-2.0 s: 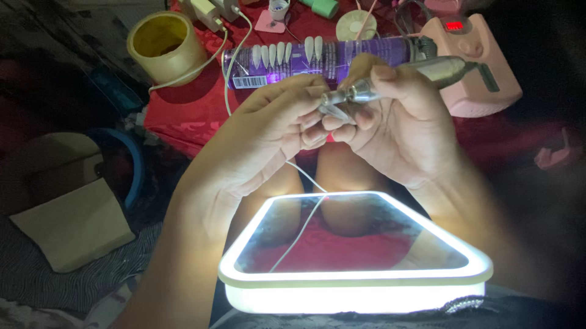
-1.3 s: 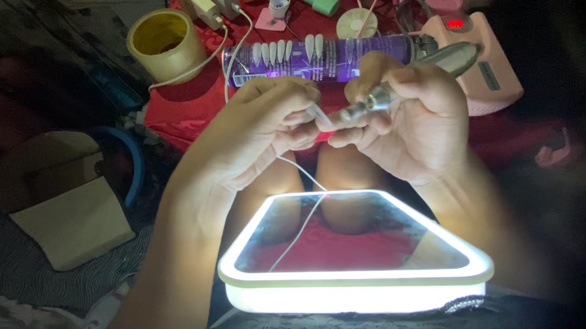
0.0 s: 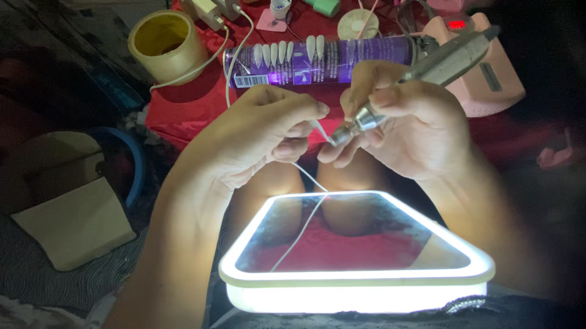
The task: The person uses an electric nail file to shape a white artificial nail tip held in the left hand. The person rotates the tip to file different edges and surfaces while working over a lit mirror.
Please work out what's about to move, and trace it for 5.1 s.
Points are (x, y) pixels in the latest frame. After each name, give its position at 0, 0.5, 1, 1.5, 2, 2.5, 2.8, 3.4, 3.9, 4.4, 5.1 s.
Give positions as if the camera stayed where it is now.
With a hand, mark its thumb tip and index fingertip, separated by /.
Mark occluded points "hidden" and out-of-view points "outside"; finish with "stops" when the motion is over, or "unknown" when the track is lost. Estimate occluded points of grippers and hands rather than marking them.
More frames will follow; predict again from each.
silver electric nail file handpiece: (423, 78) (418, 75) (417, 77) (418, 78) (414, 80) (414, 80) (415, 78) (413, 81) (415, 84) (420, 97) (395, 108)
white artificial nail tip: (321, 130) (324, 131) (331, 138) (330, 133) (328, 129) (326, 116) (325, 116) (336, 129) (327, 123) (316, 115) (309, 104)
left hand: (321, 108)/(291, 129) (327, 111)/(331, 139) (327, 115)/(335, 142) (329, 107)/(333, 139) (328, 106)/(332, 137) (325, 90)/(304, 124) (325, 91)/(318, 124) (326, 105)/(333, 131) (321, 95)/(311, 130) (306, 101)/(299, 122) (315, 103)/(317, 98)
right hand: (385, 94)/(370, 117) (369, 99)/(355, 117) (374, 101)/(355, 113) (383, 95)/(368, 120) (380, 93)/(365, 121) (392, 95)/(374, 120) (385, 80)/(365, 111) (378, 87)/(361, 105) (383, 91)/(368, 123) (338, 111)/(342, 96) (323, 127)/(334, 103)

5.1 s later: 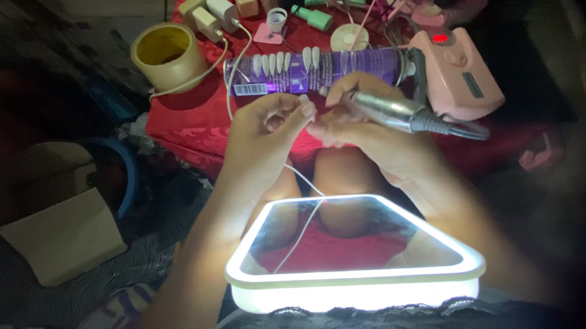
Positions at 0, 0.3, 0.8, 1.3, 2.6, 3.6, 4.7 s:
silver electric nail file handpiece: (389, 111) (403, 99) (413, 76) (389, 27) (376, 34) (375, 67) (443, 99)
white artificial nail tip: (308, 108) (317, 116) (341, 85) (334, 55) (336, 64) hidden (339, 60)
left hand: (313, 107)/(315, 102) (326, 126)/(314, 128) (323, 131)/(305, 135) (316, 121)/(307, 91) (336, 119)/(328, 59) (346, 124)/(320, 63) (341, 117)/(340, 109)
right hand: (321, 129)/(331, 107) (330, 114)/(346, 86) (339, 73)/(361, 60) (334, 44)/(355, 33) (333, 49)/(345, 26) (348, 69)/(365, 44) (365, 93)/(386, 62)

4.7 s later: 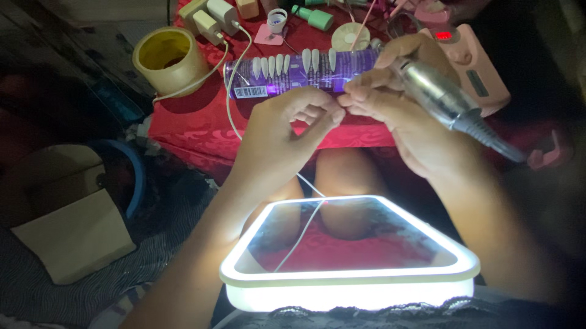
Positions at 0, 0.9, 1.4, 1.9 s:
silver electric nail file handpiece: (438, 95) (386, 141) (386, 149) (386, 152)
left hand: (337, 115)/(336, 107) (297, 89)/(304, 97) (311, 102)/(295, 70) (312, 109)/(293, 82)
right hand: (360, 90)/(381, 59) (348, 137)/(317, 104) (352, 136)/(317, 115) (358, 128)/(324, 122)

